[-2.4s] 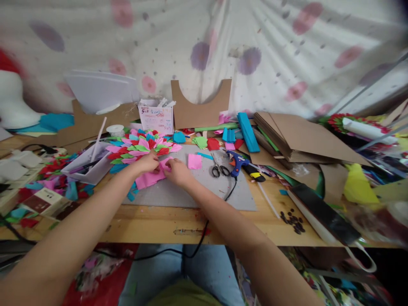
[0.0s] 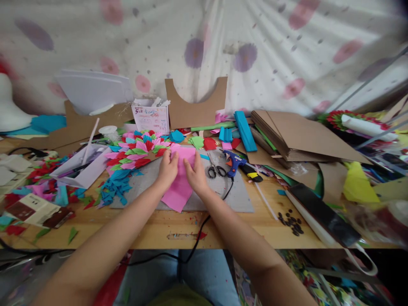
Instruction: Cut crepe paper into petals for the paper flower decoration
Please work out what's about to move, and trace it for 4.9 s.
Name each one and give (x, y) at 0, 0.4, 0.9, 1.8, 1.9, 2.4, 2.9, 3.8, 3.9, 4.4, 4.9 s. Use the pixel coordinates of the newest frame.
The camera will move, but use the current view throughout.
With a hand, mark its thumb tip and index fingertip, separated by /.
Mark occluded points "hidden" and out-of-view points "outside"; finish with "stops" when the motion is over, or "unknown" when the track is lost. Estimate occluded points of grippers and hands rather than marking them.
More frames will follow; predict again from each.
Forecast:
left hand: (177, 153)/(174, 157) (178, 153)/(175, 158) (178, 154)/(174, 160) (176, 151)/(176, 153) (174, 150)/(175, 152) (177, 151)/(177, 149) (178, 150)/(178, 150) (182, 150)/(180, 150) (182, 150)/(180, 149) (186, 151)/(187, 151) (183, 151)/(184, 150)
right hand: (185, 159)/(189, 150) (192, 155)/(194, 146) (197, 155)/(194, 155) (197, 156)/(193, 158) (197, 156)/(195, 158) (199, 153)/(200, 153) (200, 152)/(200, 152) (198, 150)/(201, 144) (198, 150)/(196, 146) (200, 153)/(196, 143) (199, 154)/(194, 144)

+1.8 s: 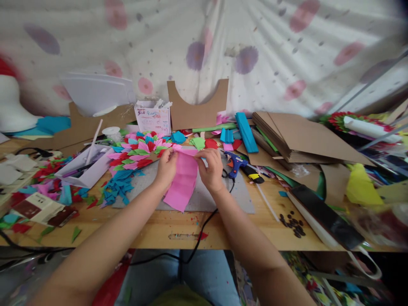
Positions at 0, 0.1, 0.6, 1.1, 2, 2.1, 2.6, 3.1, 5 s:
long pink crepe paper strip: (183, 178) (183, 178) (183, 178) (184, 178) (184, 178) (184, 178) (185, 178) (186, 179) (168, 168)
left hand: (177, 152)/(178, 153) (176, 151)/(177, 153) (179, 152)/(179, 150) (180, 151)/(180, 151) (183, 151)/(182, 151) (183, 150)/(182, 150) (187, 152)/(188, 152) (184, 152)/(185, 151) (168, 157)/(167, 157)
right hand: (198, 157)/(195, 159) (198, 157)/(196, 158) (200, 153)/(201, 154) (201, 153)/(201, 153) (199, 151)/(202, 145) (199, 151)/(197, 147) (201, 154)/(197, 144) (200, 155)/(196, 145) (183, 134)/(181, 137)

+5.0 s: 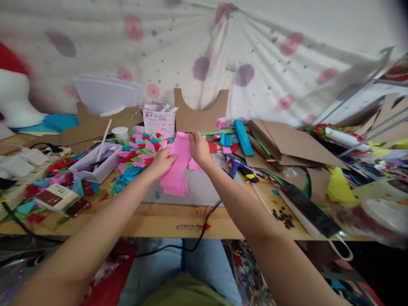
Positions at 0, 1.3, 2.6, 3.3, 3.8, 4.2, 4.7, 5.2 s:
long pink crepe paper strip: (177, 165) (178, 162) (183, 161) (178, 163) (176, 160) (175, 163) (172, 159) (172, 158)
left hand: (178, 155)/(177, 155) (172, 169)/(166, 171) (182, 155)/(184, 145) (177, 150)/(173, 144) (169, 145)/(165, 142) (170, 146)/(165, 143) (165, 146)/(160, 144) (166, 146)/(160, 144)
right hand: (191, 136)/(189, 138) (200, 137)/(196, 140) (193, 142)/(192, 144) (183, 158)/(186, 156) (185, 148)/(184, 153) (187, 148)/(184, 146) (186, 151)/(182, 148) (181, 151)/(175, 147)

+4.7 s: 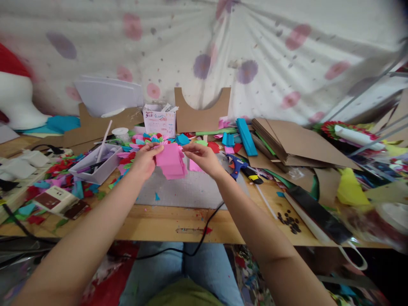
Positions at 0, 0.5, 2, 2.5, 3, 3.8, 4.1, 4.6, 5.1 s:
long pink crepe paper strip: (171, 161) (171, 159) (173, 161) (173, 160) (174, 160) (176, 171) (179, 170) (173, 155) (176, 160)
left hand: (164, 147)/(159, 145) (165, 147)/(159, 145) (172, 146)/(163, 140) (171, 145)/(161, 140) (172, 145)/(159, 136) (175, 163)/(175, 158) (171, 155)/(173, 152) (164, 137)/(178, 150) unknown
right hand: (185, 152)/(182, 149) (181, 152)/(175, 148) (182, 148)/(182, 149) (183, 146)/(182, 147) (177, 152)/(174, 151) (188, 168)/(179, 166) (192, 163)/(183, 161) (187, 148)/(178, 149) (187, 157)/(181, 147)

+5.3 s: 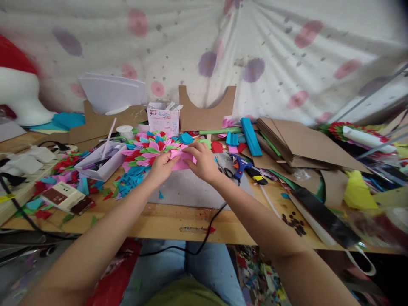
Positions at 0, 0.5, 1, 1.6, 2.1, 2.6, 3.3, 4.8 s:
long pink crepe paper strip: (180, 159) (179, 157) (178, 157) (180, 160) (182, 162) (182, 161) (172, 160) (183, 161)
left hand: (181, 158)/(172, 165) (180, 158)/(178, 161) (179, 155)/(180, 156) (174, 150)/(179, 151) (174, 152)/(179, 154) (176, 153)/(179, 154) (173, 157)/(171, 154) (185, 163)/(181, 157)
right hand: (185, 158)/(182, 151) (185, 157)/(183, 156) (186, 155)/(183, 158) (188, 158)/(186, 159) (187, 163)/(187, 163) (186, 161)/(187, 161) (197, 153)/(199, 154) (188, 161)/(191, 163)

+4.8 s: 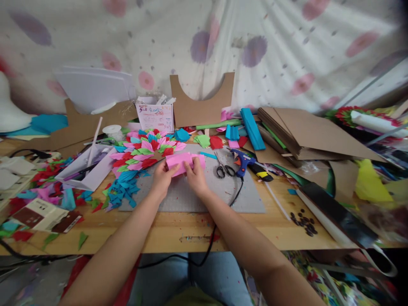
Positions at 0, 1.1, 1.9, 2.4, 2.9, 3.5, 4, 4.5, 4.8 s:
long pink crepe paper strip: (179, 162) (176, 164) (174, 168) (179, 176) (179, 180) (182, 188) (170, 183) (171, 184) (174, 192)
left hand: (181, 165)/(177, 158) (169, 159)/(171, 161) (162, 159)/(165, 163) (178, 176)/(181, 173) (181, 173)/(171, 181) (191, 174)/(182, 178) (179, 171)/(176, 180) unknown
right hand: (185, 162)/(188, 164) (181, 166)/(183, 169) (178, 170)/(182, 171) (184, 173)/(187, 177) (180, 169)/(182, 170) (183, 163)/(190, 169) (184, 165)/(191, 171) (183, 167)/(189, 173) (183, 161)/(186, 168)

